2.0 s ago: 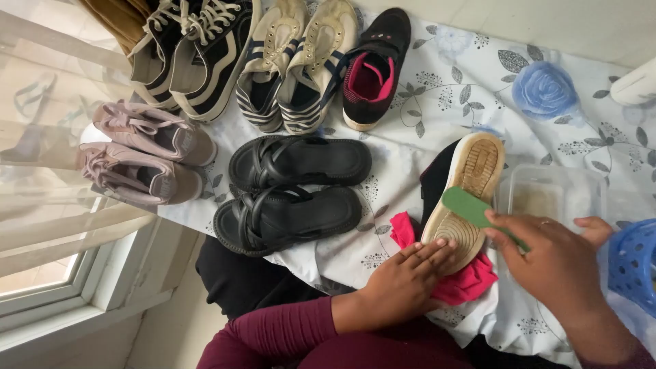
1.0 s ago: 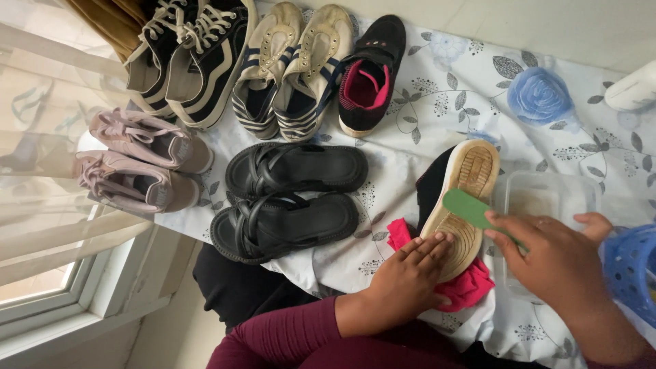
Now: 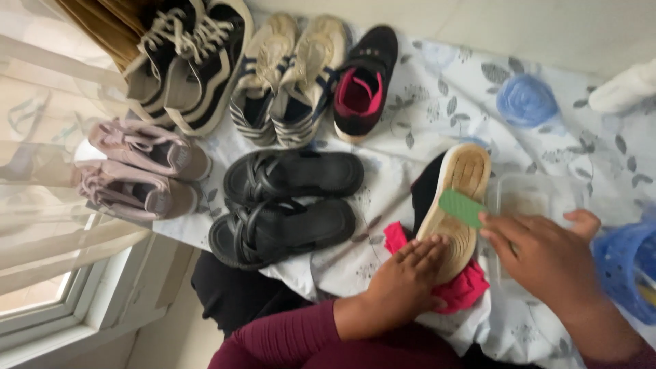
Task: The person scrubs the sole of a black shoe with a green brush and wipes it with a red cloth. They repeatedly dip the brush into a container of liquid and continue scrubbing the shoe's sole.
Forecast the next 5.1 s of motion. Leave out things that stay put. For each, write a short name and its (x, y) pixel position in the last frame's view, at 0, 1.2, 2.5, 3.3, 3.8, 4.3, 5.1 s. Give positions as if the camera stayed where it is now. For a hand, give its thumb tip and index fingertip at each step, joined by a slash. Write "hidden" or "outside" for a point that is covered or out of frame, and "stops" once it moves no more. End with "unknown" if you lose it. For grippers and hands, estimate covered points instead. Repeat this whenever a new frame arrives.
green brush: (479, 217) (477, 224) (478, 211) (469, 203) (475, 198) (470, 203) (459, 216)
right hand: (491, 233)/(489, 219) (488, 241)/(487, 226) (494, 234)/(488, 205) (504, 238)/(470, 199) (522, 240)/(474, 196) (503, 241)/(471, 200) (501, 256)/(457, 216)

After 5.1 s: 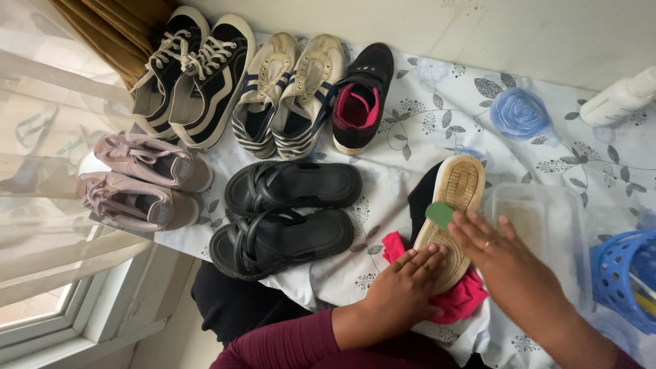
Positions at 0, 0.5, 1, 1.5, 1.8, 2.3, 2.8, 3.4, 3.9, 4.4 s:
green brush: (455, 224) (462, 195) (473, 178) (478, 188) (471, 187) (474, 175) (475, 185) (472, 190) (455, 219) (453, 211)
right hand: (497, 263)/(453, 224) (501, 233)/(462, 191) (501, 216)/(476, 175) (509, 232)/(480, 186) (502, 230)/(467, 187) (501, 214)/(473, 172) (511, 226)/(474, 182) (517, 234)/(473, 189) (484, 260)/(455, 220) (489, 253)/(454, 214)

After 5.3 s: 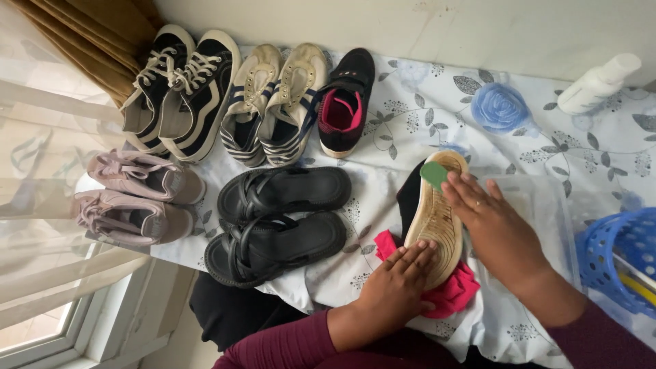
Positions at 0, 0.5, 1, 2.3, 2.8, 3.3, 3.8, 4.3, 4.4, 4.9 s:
green brush: (448, 184) (451, 173) (457, 169) (452, 191) (454, 203) (456, 207) (458, 213) (450, 227) (453, 231) (530, 252)
black shoe with tan sole: (433, 215) (433, 213) (435, 214) (434, 215) (433, 215) (438, 218) (439, 219) (442, 222) (441, 222) (468, 219)
left hand: (429, 306)/(432, 252) (430, 307)/(433, 251) (429, 308)/(433, 253) (429, 308)/(434, 251) (429, 307)/(432, 251) (428, 305)/(432, 253) (429, 305)/(432, 251) (429, 304)/(433, 251) (430, 304)/(432, 251) (429, 312)/(441, 281)
right hand: (480, 221)/(447, 183) (480, 210)/(452, 172) (492, 204)/(455, 167) (481, 226)/(454, 190) (491, 242)/(455, 204) (490, 246)/(455, 207) (503, 245)/(454, 211) (488, 260)/(447, 222) (493, 262)/(447, 226) (552, 291)/(524, 254)

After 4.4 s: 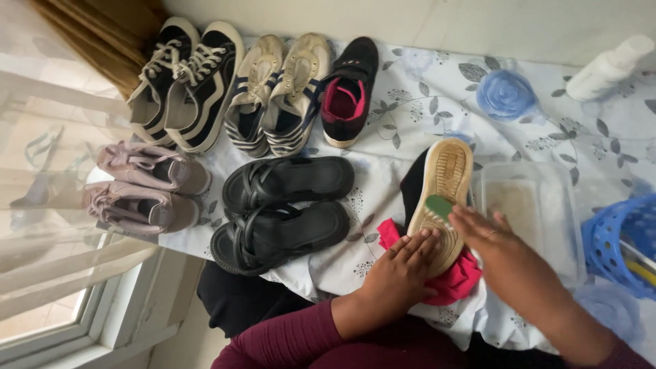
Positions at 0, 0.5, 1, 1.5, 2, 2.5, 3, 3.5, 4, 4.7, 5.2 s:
green brush: (454, 217) (532, 238) (550, 251) stops
red cloth: (448, 280) (448, 280) (448, 280) (434, 271) (438, 255) (440, 242) (436, 236) (439, 241) (436, 254) (435, 281) (441, 278)
black shoe with tan sole: (437, 204) (462, 198) (471, 196) stops
left hand: (433, 293)/(436, 240) (432, 301)/(444, 270) (429, 291)/(424, 281) (407, 276)/(407, 258) (431, 229)/(434, 223) (411, 212)/(408, 203) (413, 221)/(405, 201) (419, 210)/(418, 208) (403, 242)/(402, 217) (412, 305)/(419, 287) (398, 278)/(405, 255)
right hand: (497, 251)/(451, 215) (558, 280)/(530, 243) (459, 306)/(457, 268) (460, 292)/(461, 284) (431, 252)/(439, 250) (452, 228)/(462, 213) (460, 196)/(464, 191) (437, 191)/(438, 193) (437, 234)/(439, 241) (447, 314)/(444, 312) (462, 300)/(459, 288)

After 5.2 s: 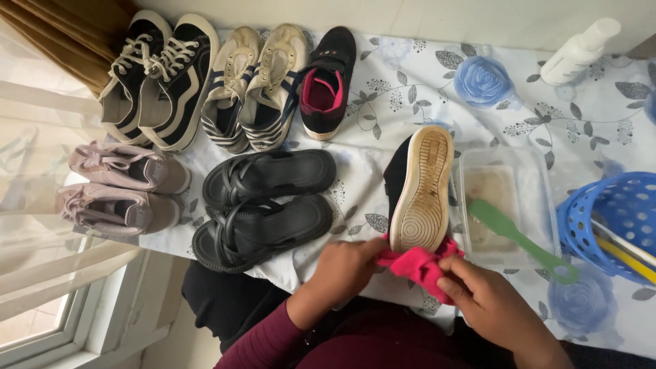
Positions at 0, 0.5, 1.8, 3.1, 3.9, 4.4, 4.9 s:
green brush: (514, 234) (514, 234) (514, 234) (514, 234) (505, 221) (502, 233) (500, 225)
red cloth: (419, 266) (444, 245) (417, 228) (412, 268) (433, 273) (406, 269) (406, 269)
left hand: (380, 269)/(385, 246) (400, 258)/(402, 254) (413, 237)/(413, 230) (399, 286)/(400, 263) (423, 290)/(430, 263) (462, 262)/(462, 231) (460, 260)/(460, 231)
right hand: (442, 286)/(439, 275) (491, 243)/(493, 224) (425, 217)/(428, 211) (428, 288)/(417, 275) (517, 237)/(507, 213) (504, 266)/(490, 229) (503, 260)/(488, 213)

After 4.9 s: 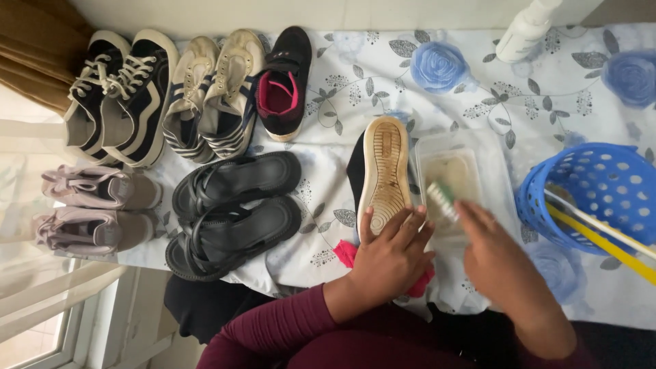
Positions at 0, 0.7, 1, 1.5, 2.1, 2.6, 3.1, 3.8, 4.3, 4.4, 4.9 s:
green brush: (456, 213) (455, 214) (444, 224) (399, 240) (397, 257) (409, 247) (409, 243) (385, 225) (382, 237) (387, 245) (398, 233)
left hand: (431, 251)/(429, 222) (417, 244)/(430, 222) (380, 195)/(391, 173) (371, 186)/(383, 169) (372, 173)/(384, 158) (374, 171)/(385, 153) (376, 172)/(387, 157) (379, 178)/(396, 158) (389, 173)/(397, 157) stops
right hand: (474, 246)/(457, 201) (477, 253)/(456, 203) (472, 274)/(451, 219) (414, 278)/(396, 242) (412, 280)/(395, 256) (424, 274)/(411, 247) (423, 274)/(412, 243) (407, 262)/(383, 224) (406, 266)/(380, 235) (419, 269)/(386, 241) (438, 256)/(396, 228)

